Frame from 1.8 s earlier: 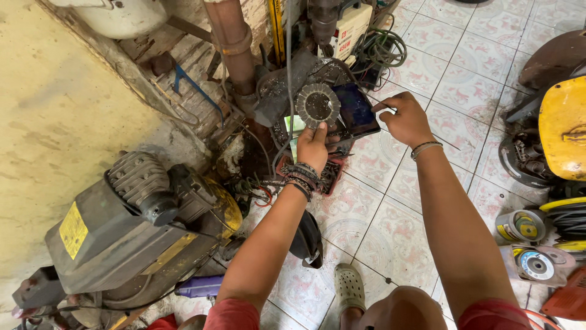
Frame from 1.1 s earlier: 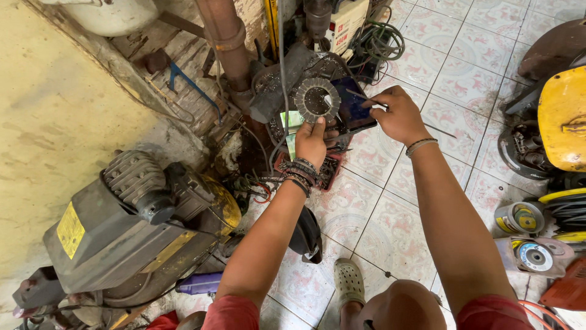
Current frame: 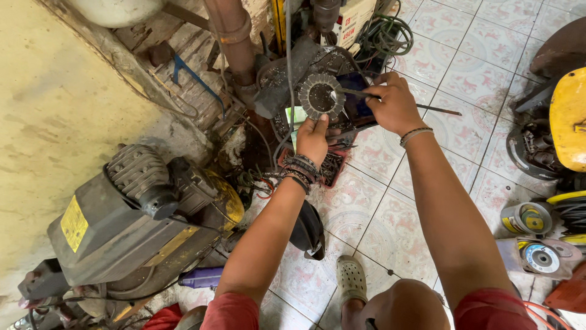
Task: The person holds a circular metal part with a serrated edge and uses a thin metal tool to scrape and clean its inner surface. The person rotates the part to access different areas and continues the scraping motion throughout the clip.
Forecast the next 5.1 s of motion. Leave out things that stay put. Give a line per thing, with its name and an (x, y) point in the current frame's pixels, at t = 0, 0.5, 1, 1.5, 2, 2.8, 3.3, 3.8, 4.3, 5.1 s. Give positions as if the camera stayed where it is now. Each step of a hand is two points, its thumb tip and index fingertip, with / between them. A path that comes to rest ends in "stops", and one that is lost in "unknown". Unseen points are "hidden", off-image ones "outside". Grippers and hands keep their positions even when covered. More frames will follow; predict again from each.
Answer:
thin metal hacksaw blade: (399, 102) (397, 102) (402, 101) (412, 106) (409, 108) (407, 108) (409, 105) (404, 104) (406, 102) (406, 107)
right hand: (368, 100)/(363, 95) (362, 102)/(356, 97) (372, 99)/(367, 93) (382, 102)/(376, 98) (379, 105)/(374, 100) (378, 107)/(372, 103) (382, 103)/(376, 99) (376, 100)/(369, 95) (379, 97)/(372, 92) (368, 119)/(375, 92)

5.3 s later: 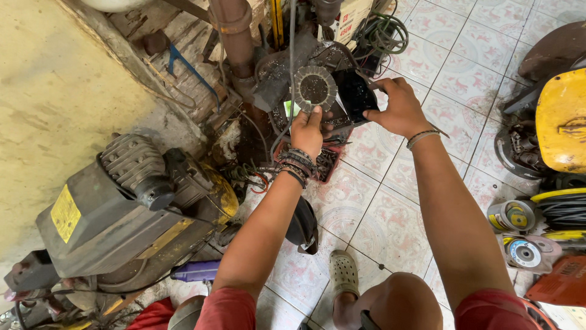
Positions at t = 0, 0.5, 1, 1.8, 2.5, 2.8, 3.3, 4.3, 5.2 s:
right hand: (365, 114)/(372, 88) (362, 112)/(371, 86) (362, 108)/(371, 82) (374, 100)/(374, 91) (367, 105)/(366, 95) (377, 98)/(375, 87) (366, 104)/(365, 94) (388, 106)/(374, 98) (377, 109)/(365, 101)

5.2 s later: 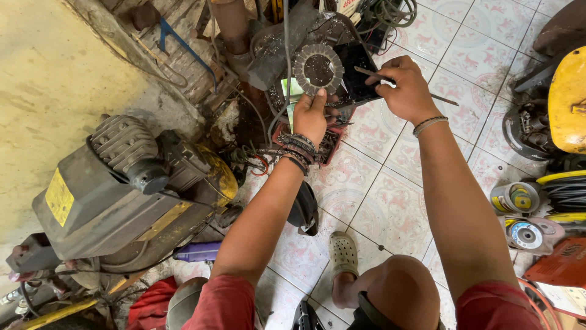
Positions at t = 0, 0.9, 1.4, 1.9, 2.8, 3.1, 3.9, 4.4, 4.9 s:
serrated metal clutch plate ring: (319, 70) (291, 154) (265, 181) (276, 182) (289, 177) (292, 148) (305, 119) (316, 91) (315, 99)
thin metal hacksaw blade: (406, 86) (346, 192) (339, 207) (323, 196) (362, 164) (400, 112) (391, 72) (398, 75) (405, 81)
left hand: (322, 90)/(325, 97) (291, 179)/(298, 187) (269, 205)/(279, 207) (277, 205)/(287, 206) (290, 198)/(299, 200) (294, 169)/(304, 175) (305, 143)/(319, 148) (316, 117)/(329, 127) (316, 123)/(321, 136)
right hand: (379, 86)/(367, 79) (341, 173)/(323, 171) (344, 179)/(319, 184) (316, 182)/(307, 200) (366, 145)/(343, 154) (411, 93)/(380, 104) (384, 52)/(365, 77) (391, 58)/(372, 80) (399, 63)/(379, 82)

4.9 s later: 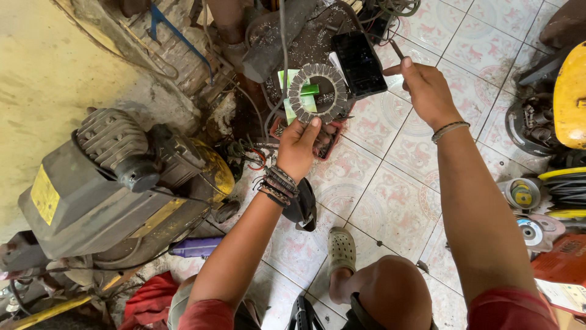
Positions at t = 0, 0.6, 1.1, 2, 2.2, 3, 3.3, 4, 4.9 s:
serrated metal clutch plate ring: (317, 93) (307, 122) (297, 136) (310, 98) (305, 102) (301, 140) (287, 166) (270, 199) (277, 208)
thin metal hacksaw blade: (412, 75) (423, 94) (379, 152) (391, 80) (401, 79) (425, 165) (444, 195) (341, 258) (322, 263)
left hand: (318, 120)/(323, 133) (307, 147)/(321, 158) (298, 159)/(309, 163) (311, 122)/(323, 127) (306, 128)/(315, 133) (302, 172)/(314, 174) (289, 199)/(303, 202) (273, 226)/(284, 229) (271, 238)/(286, 246)
right hand: (406, 57)/(384, 76) (422, 69)/(395, 77) (397, 119)/(360, 118) (374, 60)/(368, 71) (387, 61)/(376, 69) (437, 130)/(391, 124) (478, 164)/(415, 148) (332, 242)/(305, 241) (311, 245)/(298, 257)

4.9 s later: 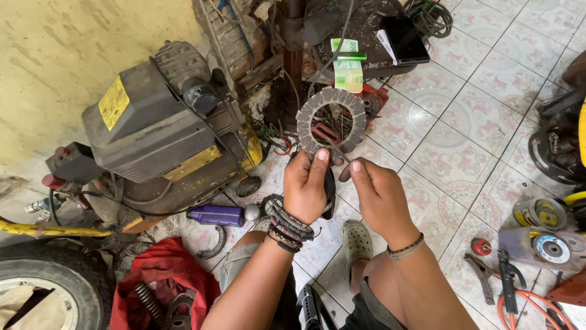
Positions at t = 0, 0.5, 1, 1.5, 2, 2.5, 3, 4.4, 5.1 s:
serrated metal clutch plate ring: (331, 124) (316, 123) (287, 115) (280, 115) (287, 117) (292, 131) (300, 146) (298, 164) (310, 169)
thin metal hacksaw blade: (366, 181) (365, 182) (369, 199) (352, 183) (343, 186) (344, 193) (341, 194) (347, 198) (346, 195)
left hand: (321, 151)/(332, 165) (309, 149)/(320, 164) (286, 141)/(301, 151) (277, 143)/(287, 149) (278, 147)/(288, 155) (290, 156)/(293, 169) (294, 162)/(303, 170) (293, 162)/(299, 169) (304, 169)/(309, 178)
right hand: (360, 158)/(341, 179) (347, 161)/(341, 183) (333, 165)/(339, 183) (342, 169)/(325, 157) (328, 168)/(319, 156) (327, 171)/(316, 175) (321, 173)/(316, 184) (327, 178)/(317, 186) (327, 171)/(333, 188)

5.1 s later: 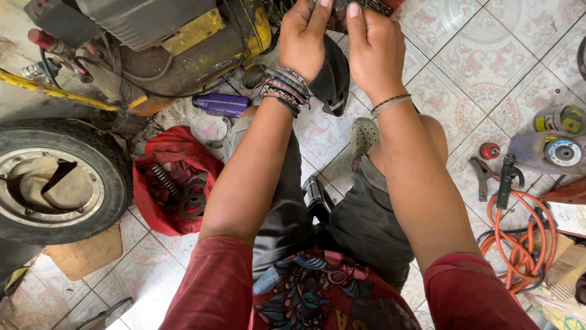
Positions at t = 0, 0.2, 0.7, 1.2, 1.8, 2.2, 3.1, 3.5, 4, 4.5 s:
serrated metal clutch plate ring: (333, 4) (333, 5) outside outside outside outside outside outside outside outside
thin metal hacksaw blade: (372, 43) (375, 45) (393, 47) outside outside outside (371, 15) (374, 13) (379, 24) outside
left hand: outside/(330, 19) outside/(330, 16) outside outside/(330, 11) outside outside outside outside outside outside
right hand: (353, 6)/(356, 38) (352, 7)/(358, 38) (373, 12)/(362, 43) outside outside outside outside/(346, 20) outside/(349, 15) outside/(339, 6) outside

